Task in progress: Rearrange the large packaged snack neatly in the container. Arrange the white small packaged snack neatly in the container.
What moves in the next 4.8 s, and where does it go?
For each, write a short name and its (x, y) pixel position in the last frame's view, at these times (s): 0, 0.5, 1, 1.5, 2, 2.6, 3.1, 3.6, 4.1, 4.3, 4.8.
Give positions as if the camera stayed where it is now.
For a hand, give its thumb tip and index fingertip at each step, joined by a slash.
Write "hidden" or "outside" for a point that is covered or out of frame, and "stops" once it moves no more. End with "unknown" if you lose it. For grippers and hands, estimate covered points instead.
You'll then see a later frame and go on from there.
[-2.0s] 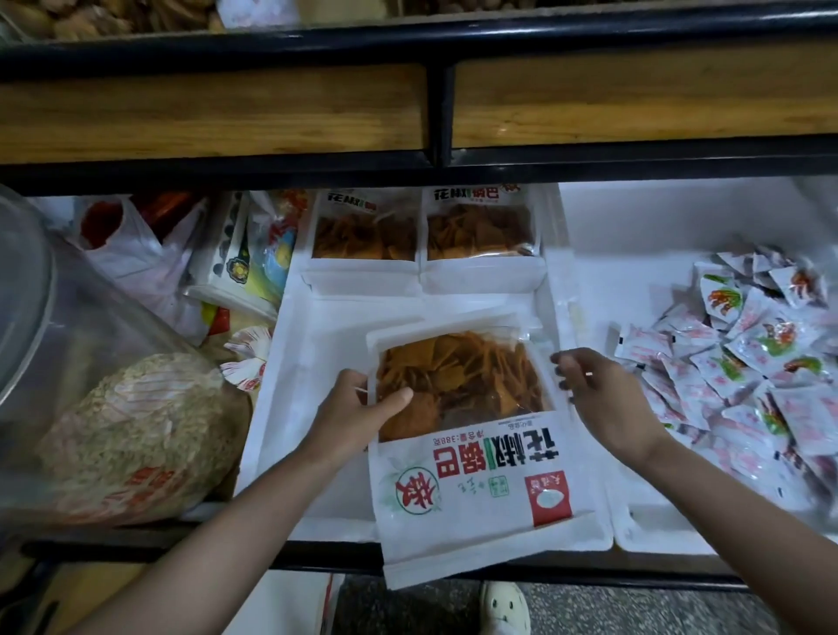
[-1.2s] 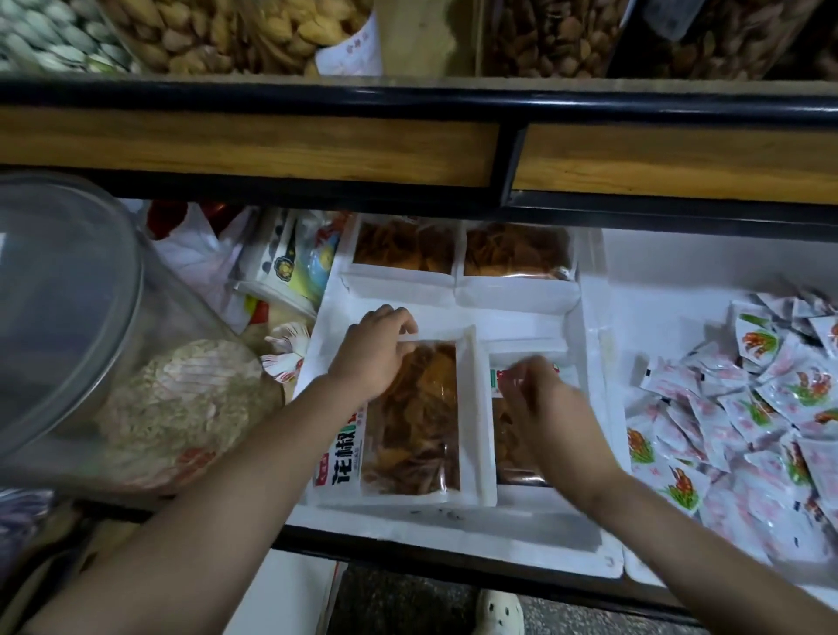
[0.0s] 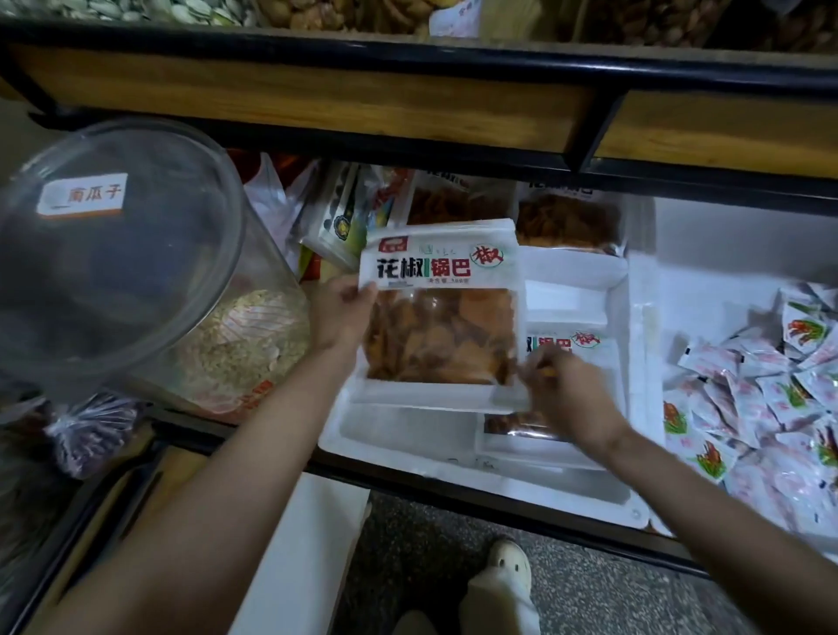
large rice crisp bag: (440, 318) (423, 367) (422, 378) (379, 373) stops
large rice crisp bag: (557, 393) (557, 393) (557, 393) (554, 392) (551, 404) (550, 402) (541, 404) stops
left hand: (369, 281)/(375, 282) (386, 343)/(375, 333) (448, 393)/(449, 338) (505, 469)/(509, 440) (487, 487)/(508, 476) (525, 483)/(522, 468) (730, 500)/(739, 474) (819, 491)/(804, 419) (782, 371)/(780, 317) (783, 364)/(777, 320) (754, 497)/(748, 446)
right hand: (530, 371)/(524, 377) (489, 414)/(482, 426) (497, 426)/(497, 403) (626, 447)/(622, 454) (623, 462)/(622, 466) (651, 523)/(599, 473) outside (820, 505)/(807, 405) (792, 384)/(796, 317) (797, 373)/(806, 312) (805, 434)/(757, 395)

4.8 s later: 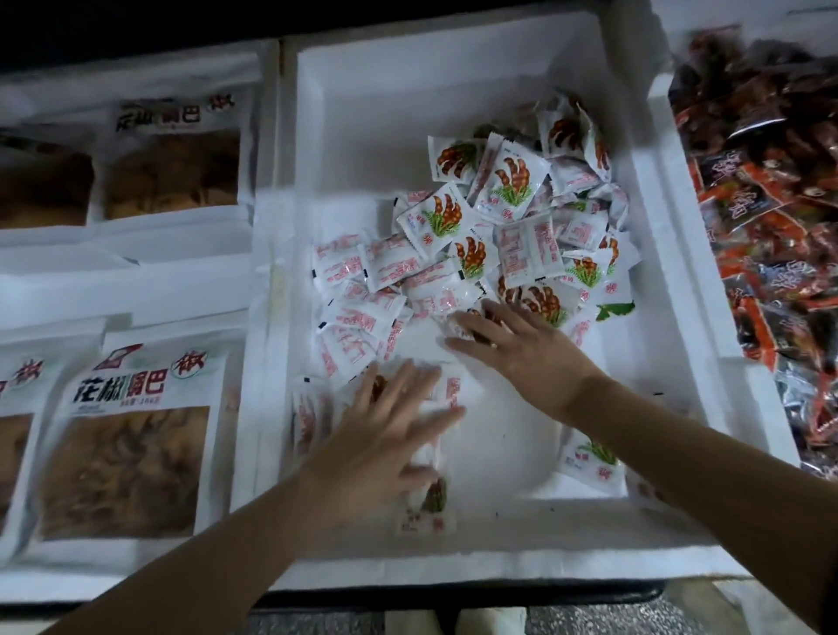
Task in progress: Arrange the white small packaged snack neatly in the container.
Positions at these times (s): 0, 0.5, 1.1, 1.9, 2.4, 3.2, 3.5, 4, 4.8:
small white snack packet: hidden (379, 383) (258, 394) (186, 436) (193, 465) (208, 466) (221, 464) (231, 466) (227, 475)
small white snack packet: hidden hidden (363, 407) (377, 421) (338, 493) stops
small white snack packet: hidden hidden hidden hidden hidden hidden (319, 431) (321, 412) (333, 411)
left hand: (438, 479)/(448, 407) (393, 386)/(374, 339) (269, 393)/(260, 362) (187, 432)/(175, 402) (205, 458)/(185, 432) (221, 459)/(198, 432) (230, 460)/(209, 430) (243, 463)/(224, 433) (251, 464)/(230, 451)
right hand: (521, 369)/(458, 337) (424, 456)/(414, 409) (427, 411)/(419, 386) (378, 397)/(387, 385) (315, 484)/(310, 454) (338, 489)/(323, 443) (325, 445)/(310, 397) (294, 418)/(316, 393) (340, 424)/(358, 396)

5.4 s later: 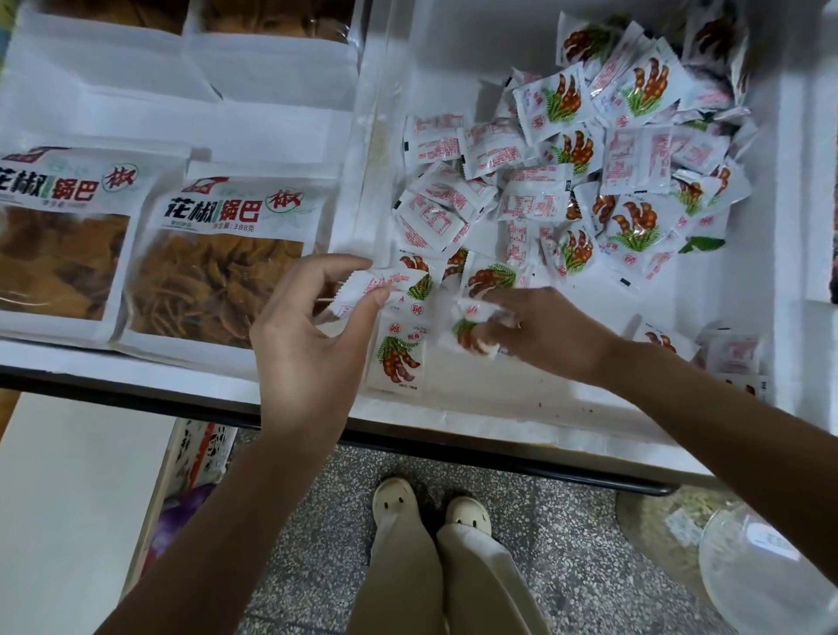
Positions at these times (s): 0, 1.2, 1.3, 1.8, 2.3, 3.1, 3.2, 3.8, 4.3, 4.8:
small white snack packet: (376, 288) (415, 284) (416, 270) (409, 259) (407, 270) (463, 289) (488, 307) (537, 359) (501, 365) (509, 367)
small white snack packet: (471, 329) (457, 362) stops
small white snack packet: (490, 279) (479, 268) (496, 246) (530, 246) (460, 291) (468, 283) stops
small white snack packet: hidden (533, 312) (533, 312) (533, 312) (533, 312) (512, 300) (520, 292) stops
small white snack packet: (663, 344) (663, 344) (663, 344) (663, 344) (663, 344) (663, 344) (663, 344) (663, 344) (663, 344) (654, 359)
left hand: (386, 283)/(371, 262) (424, 286)/(425, 260) (429, 274)/(432, 245) (419, 261)/(416, 235) (418, 273)/(412, 249) (467, 285)/(474, 266) (485, 301)/(493, 284) (477, 344)/(508, 296) (448, 340)/(500, 294) (529, 345)/(544, 306)
right hand: (476, 319)/(466, 308) (464, 288)/(472, 243) (487, 263)/(492, 221) (516, 226)/(515, 211) (460, 268)/(469, 253) (510, 334)/(510, 278) (523, 297)/(518, 280) (546, 343)/(535, 330) (514, 345)/(523, 333) (624, 366)/(652, 310)

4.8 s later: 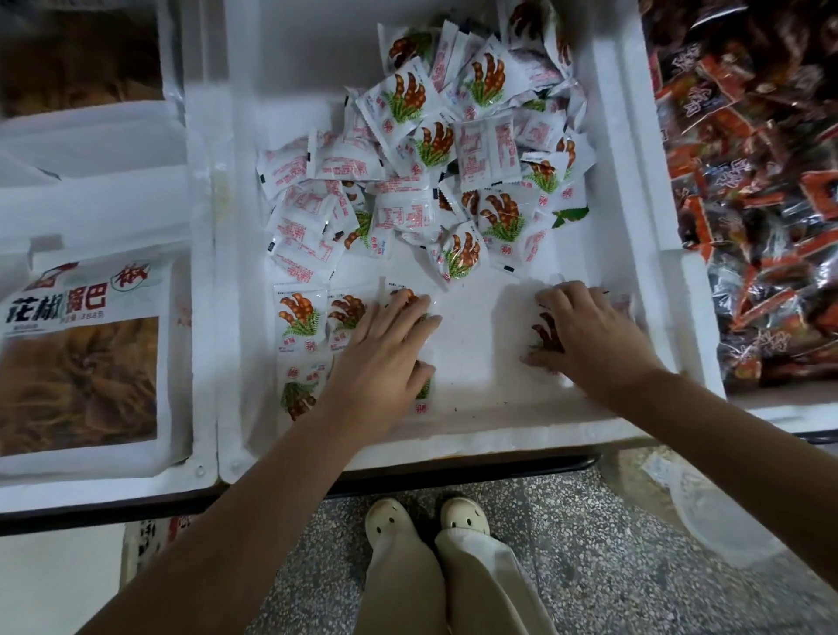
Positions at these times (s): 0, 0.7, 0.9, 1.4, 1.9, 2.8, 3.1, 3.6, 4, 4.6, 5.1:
small white snack packet: (553, 336) (467, 370) (459, 378) stops
small white snack packet: (460, 253) (460, 253) (460, 253) (449, 252) (450, 303) (459, 293) (449, 309) (460, 304) stops
small white snack packet: (620, 356) (620, 356) (620, 356) (620, 356) (620, 356) (620, 356) (620, 356) (620, 356) (618, 368) (492, 328) (573, 349)
left hand: (428, 355)/(435, 312) (424, 367)/(417, 310) (424, 366)/(416, 310) (425, 365)/(417, 309) (432, 295)/(414, 258) (421, 336)/(419, 301) (415, 351)/(414, 309) (485, 337)/(488, 312) (612, 370)/(596, 338) (486, 314)/(476, 312) (559, 317)/(549, 327)
right hand: (524, 351)/(540, 289) (457, 345)/(449, 331) (447, 355)/(441, 342) (431, 267)/(454, 216) (457, 289)/(461, 290) (456, 281)/(460, 276) (443, 301)/(449, 284) (617, 351)/(599, 302) (643, 300)/(636, 280) (618, 320)/(579, 294) (571, 333)/(562, 310)

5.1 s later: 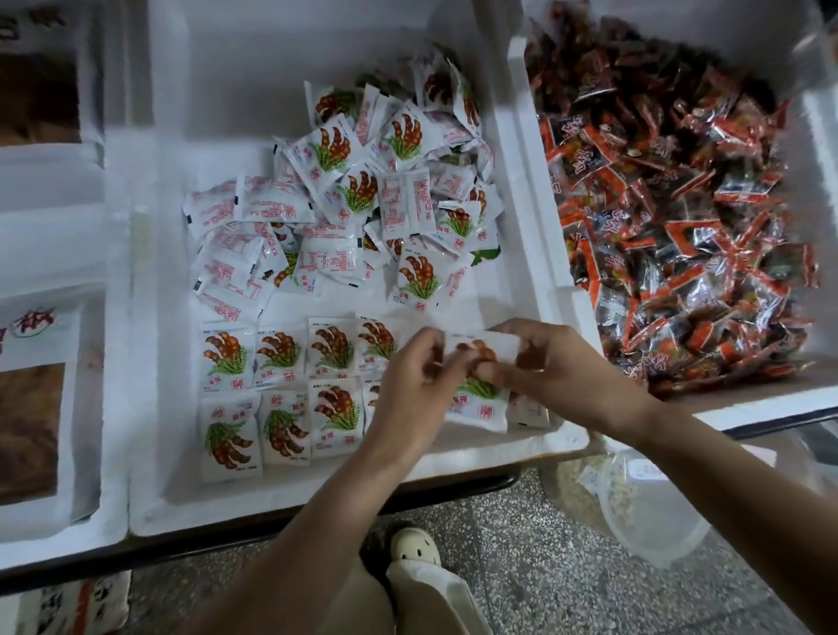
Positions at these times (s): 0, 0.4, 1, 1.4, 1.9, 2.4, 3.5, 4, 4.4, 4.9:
small white snack packet: (478, 380) (606, 339) (581, 333) (459, 381) (441, 401) stops
small white snack packet: (528, 408) (528, 388) (502, 390) (352, 340) (377, 359) (458, 301) (427, 337) stops
small white snack packet: (419, 278) (419, 278) (419, 278) (419, 278) (419, 278) (419, 278) (407, 262) (485, 371) (490, 394) (491, 386)
left hand: (468, 350)/(462, 359) (543, 371)/(539, 352) (494, 378)/(497, 354) (354, 332)/(342, 293) (366, 349)/(370, 323) (396, 333)/(405, 322) (401, 270)/(387, 255) (451, 377)/(458, 317) (446, 385)/(457, 336) (405, 260)/(412, 229)
right hand: (473, 366)/(468, 344) (601, 326)/(601, 327) (587, 314)/(584, 317) (454, 360)/(452, 353) (424, 367)/(425, 319) (469, 287)/(467, 273) (417, 263)/(420, 249) (483, 353)/(490, 351) (480, 375)/(475, 340) (446, 250)/(462, 204)

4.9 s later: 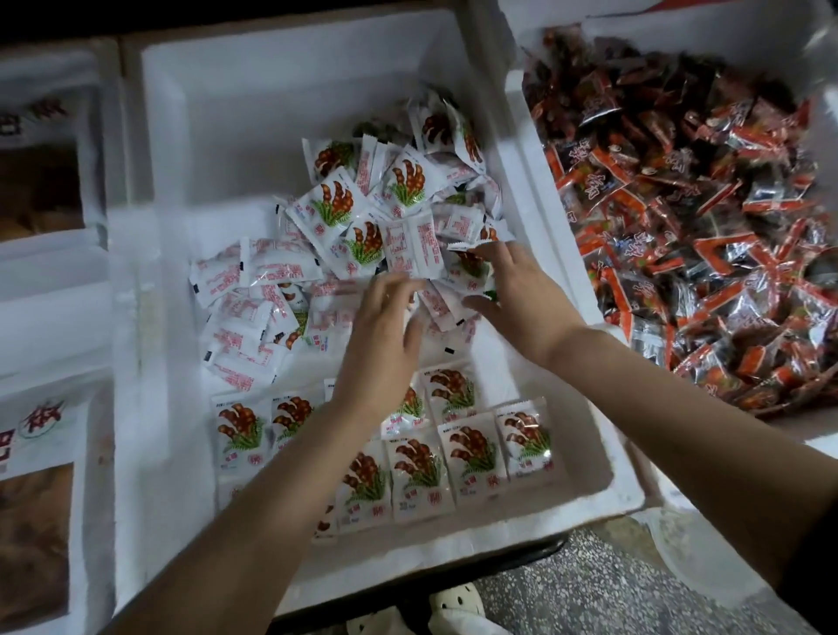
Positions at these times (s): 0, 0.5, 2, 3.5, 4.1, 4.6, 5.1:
small white snack packet: (412, 245) (411, 226) (416, 362) (406, 417) (267, 475) (251, 521) (253, 520)
small white snack packet: hidden (474, 248) (505, 356) (507, 373) (507, 373) (507, 373) hidden
left hand: (421, 312)/(424, 278) (418, 243)/(399, 239) (394, 342)/(376, 370) (384, 393)/(388, 404) (161, 531)/(181, 480) (174, 546)/(184, 485) (260, 332)/(238, 290)
right hand: (462, 296)/(474, 245) (468, 256)/(466, 244) (484, 372)/(492, 342) (391, 408)/(388, 365) (252, 476)/(269, 454) (239, 510)/(220, 447) (343, 336)/(315, 284)

